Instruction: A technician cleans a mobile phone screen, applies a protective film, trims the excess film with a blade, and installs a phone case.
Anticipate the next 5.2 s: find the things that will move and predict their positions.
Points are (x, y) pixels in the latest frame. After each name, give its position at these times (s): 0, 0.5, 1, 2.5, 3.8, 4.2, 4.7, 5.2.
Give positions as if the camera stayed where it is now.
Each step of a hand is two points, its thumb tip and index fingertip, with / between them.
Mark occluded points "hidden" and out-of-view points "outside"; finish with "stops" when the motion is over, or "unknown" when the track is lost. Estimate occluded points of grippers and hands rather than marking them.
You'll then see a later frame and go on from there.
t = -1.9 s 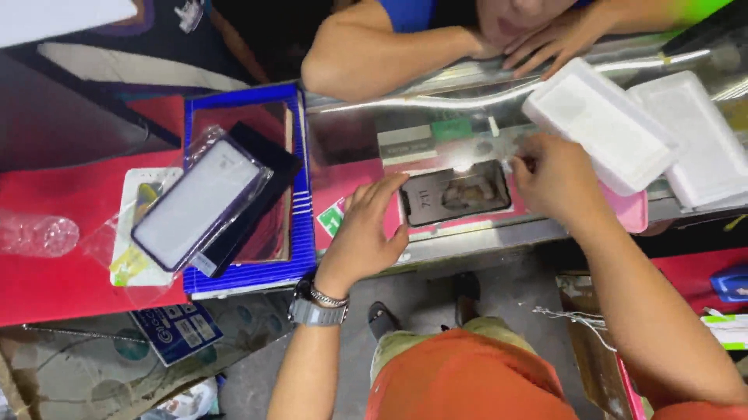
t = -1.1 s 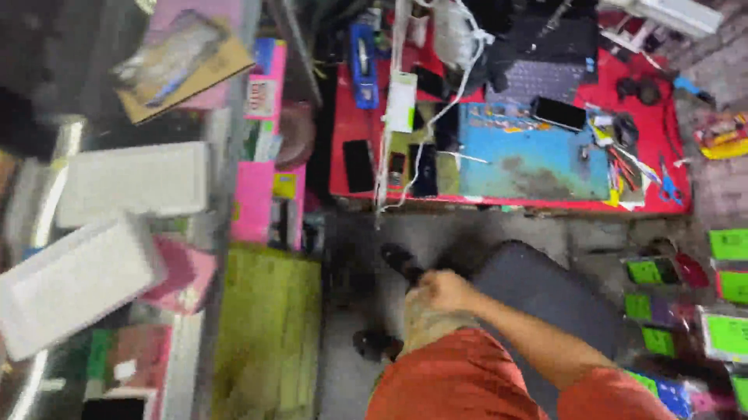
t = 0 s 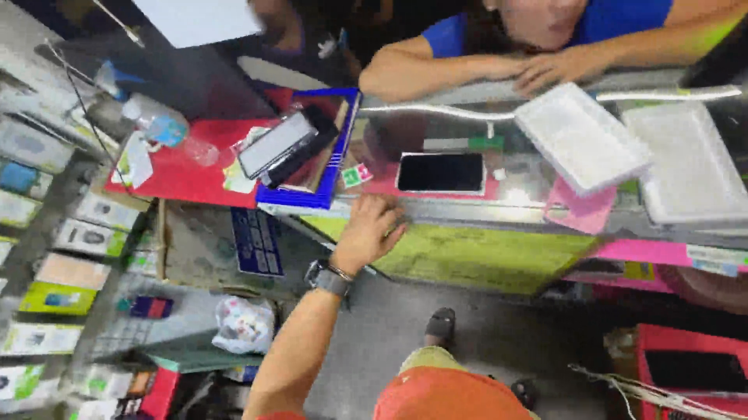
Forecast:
silver craft knife: hidden (489, 307) (437, 215) (439, 219) (442, 217) (443, 216) (443, 215) (448, 218)
left hand: (406, 229)/(403, 215) (392, 167)/(386, 168) (383, 161)/(378, 161) stops
right hand: (659, 142)/(627, 128) (473, 303)/(478, 298) (426, 211)/(433, 212) (431, 214)/(435, 214) (433, 212)/(440, 212) stops

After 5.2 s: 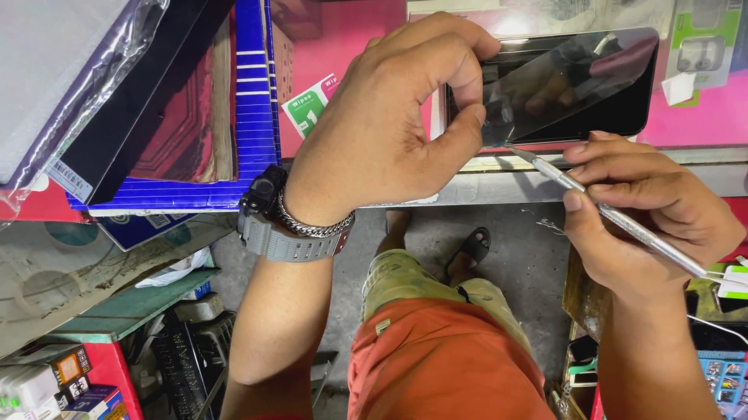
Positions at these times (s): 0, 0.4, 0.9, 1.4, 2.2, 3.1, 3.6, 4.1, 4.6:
silver craft knife: (608, 211) (609, 210) (610, 211) (647, 231) (639, 232) (638, 232) (637, 230) outside hidden
clear plastic film strip: (563, 82) (563, 83) (563, 84) (587, 97) (560, 105) (548, 101) (537, 98) hidden hidden
left hand: (474, 112)/(464, 111) (474, 113)/(464, 111) (473, 114)/(466, 111) (518, 168)/(546, 103) (509, 153)/(539, 119) (505, 147)/(524, 114) (496, 152)/(500, 110) (470, 278)/(460, 258) (551, 321)/(553, 302)
right hand: (567, 186)/(592, 198) (571, 186)/(599, 197) (573, 186)/(600, 193) (604, 210)/(632, 218) (593, 206)/(632, 223) (591, 204)/(623, 216) (588, 206)/(618, 215) outside/(684, 320) (599, 293)/(591, 291)

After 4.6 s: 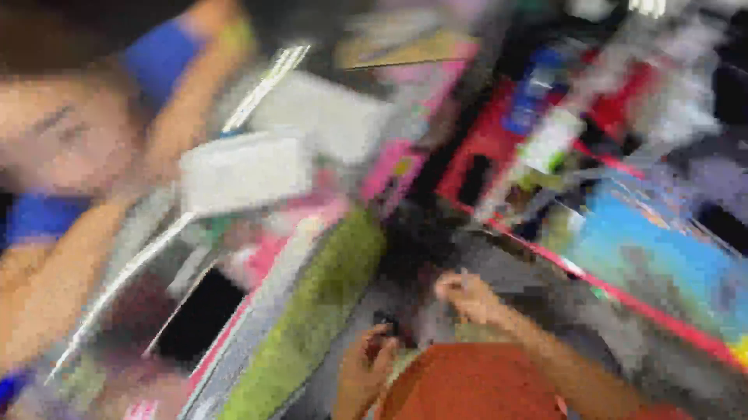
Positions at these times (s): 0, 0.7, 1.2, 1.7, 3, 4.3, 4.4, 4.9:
black-screen smartphone: (200, 318) (200, 318) (207, 285) (197, 284) (198, 281) (353, 369) (355, 370) (359, 374)
pink phone case: (269, 253) (269, 253) (269, 253) (287, 220) (292, 318) (295, 378) (300, 378) (313, 382)
left hand: (393, 344)/(391, 329) (318, 336)/(302, 321) (219, 319)/(176, 276) (211, 318)/(178, 277) (216, 318)/(201, 281) (337, 396)/(312, 342) (341, 399)/(316, 342) (353, 407)/(327, 342)

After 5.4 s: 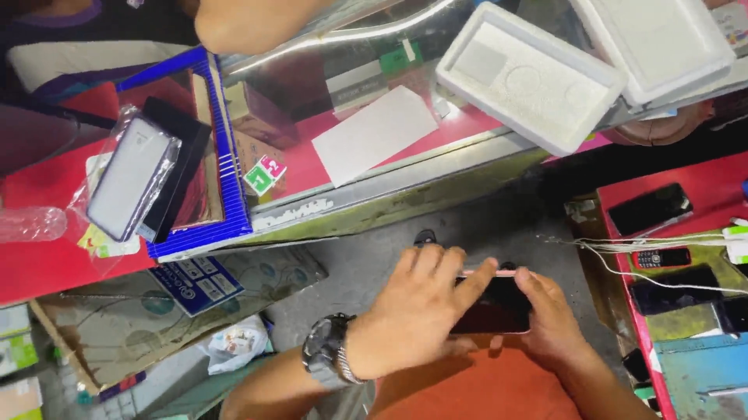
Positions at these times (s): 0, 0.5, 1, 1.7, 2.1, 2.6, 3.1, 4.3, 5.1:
black-screen smartphone: (479, 304) (497, 339) (507, 358) (504, 362) (502, 355) (501, 366) (499, 335) (489, 381) (478, 377)
pink phone case: (480, 301) (497, 335) (506, 353) (504, 357) (502, 351) (501, 362) (497, 333) (484, 375) (472, 370)
left hand: (493, 344)/(485, 257) (437, 325)/(462, 304) (444, 346)/(465, 343) (439, 347)/(454, 345) (432, 339)/(449, 322) (438, 384)/(452, 352) (433, 357)/(442, 298) (472, 348)/(506, 385) (461, 361)/(509, 376)
right hand: (516, 269)/(482, 280) (549, 298)/(509, 316) (549, 316)/(515, 331) (549, 320)/(517, 337) (552, 317)/(516, 327) (562, 328)/(521, 337) (569, 309)/(538, 303) (482, 322)/(463, 329) (472, 337)/(453, 343)

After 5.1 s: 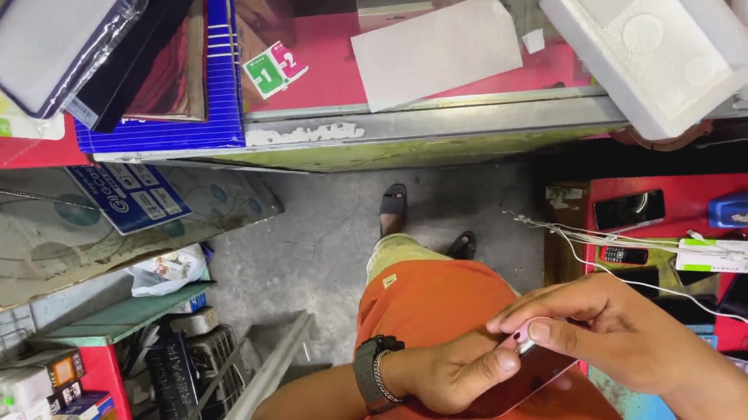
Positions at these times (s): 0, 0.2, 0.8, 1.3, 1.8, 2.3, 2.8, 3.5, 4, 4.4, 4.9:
black-screen smartphone: (526, 373) (522, 376) (520, 377) (516, 369) (518, 365) (514, 367) (473, 278) (466, 245) (451, 238) (440, 242) (429, 232)
pink phone case: (519, 364) (517, 366) (513, 367) (509, 360) (511, 356) (508, 361) (473, 275) (466, 245) (451, 238) (440, 242) (429, 232)
left hand: (513, 355)/(555, 374) (513, 354)/(501, 386) (511, 353)/(502, 382) (506, 345)/(490, 368) (510, 338)/(488, 366) (501, 328)/(511, 373) (398, 259)/(533, 250) (424, 229)/(471, 167) (424, 241)/(457, 176) (414, 263)/(445, 184) (377, 236)/(421, 166)
right hand: (528, 329)/(495, 330) (527, 326)/(493, 328) (520, 324)/(491, 330) (515, 315)/(493, 326) (521, 311)/(492, 317) (526, 313)/(497, 319) (539, 356)/(518, 325) (501, 339)/(475, 319) (488, 312)/(467, 303) (479, 304)/(454, 299) (466, 311)/(443, 294)

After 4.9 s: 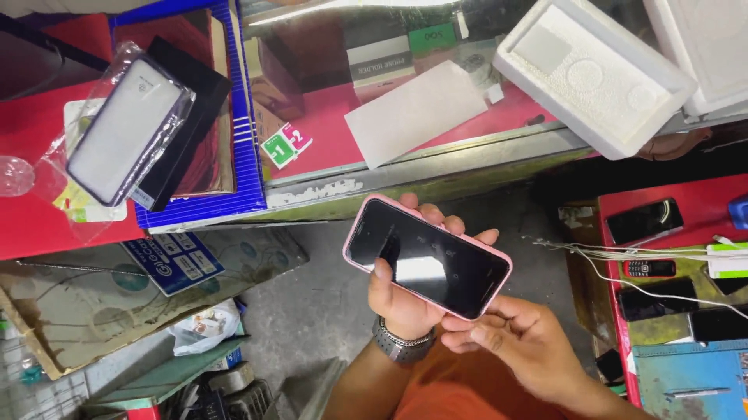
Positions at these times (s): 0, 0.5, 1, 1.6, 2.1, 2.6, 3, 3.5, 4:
black-screen smartphone: (428, 258) (438, 264) (462, 284) (488, 304) (481, 329) (495, 296) (452, 252) (461, 256) (443, 215)
pink phone case: (428, 258) (438, 264) (462, 284) (488, 304) (481, 329) (495, 296) (452, 252) (464, 257) (445, 215)
left hand: (381, 265)/(411, 203) (357, 269)/(407, 187) (366, 248)/(446, 199) (455, 357)/(473, 210) (438, 393)/(483, 243) (355, 281)/(439, 222) (326, 209)/(391, 171) (368, 190)/(428, 172) (324, 178)/(387, 138)
right hand: (473, 327)/(453, 315) (481, 325)/(464, 325) (540, 302)/(490, 310) (494, 365)/(519, 290) (480, 392)/(546, 294) (564, 307)/(468, 310) (564, 253)/(486, 237) (452, 338)/(562, 246) (499, 308)/(563, 189)

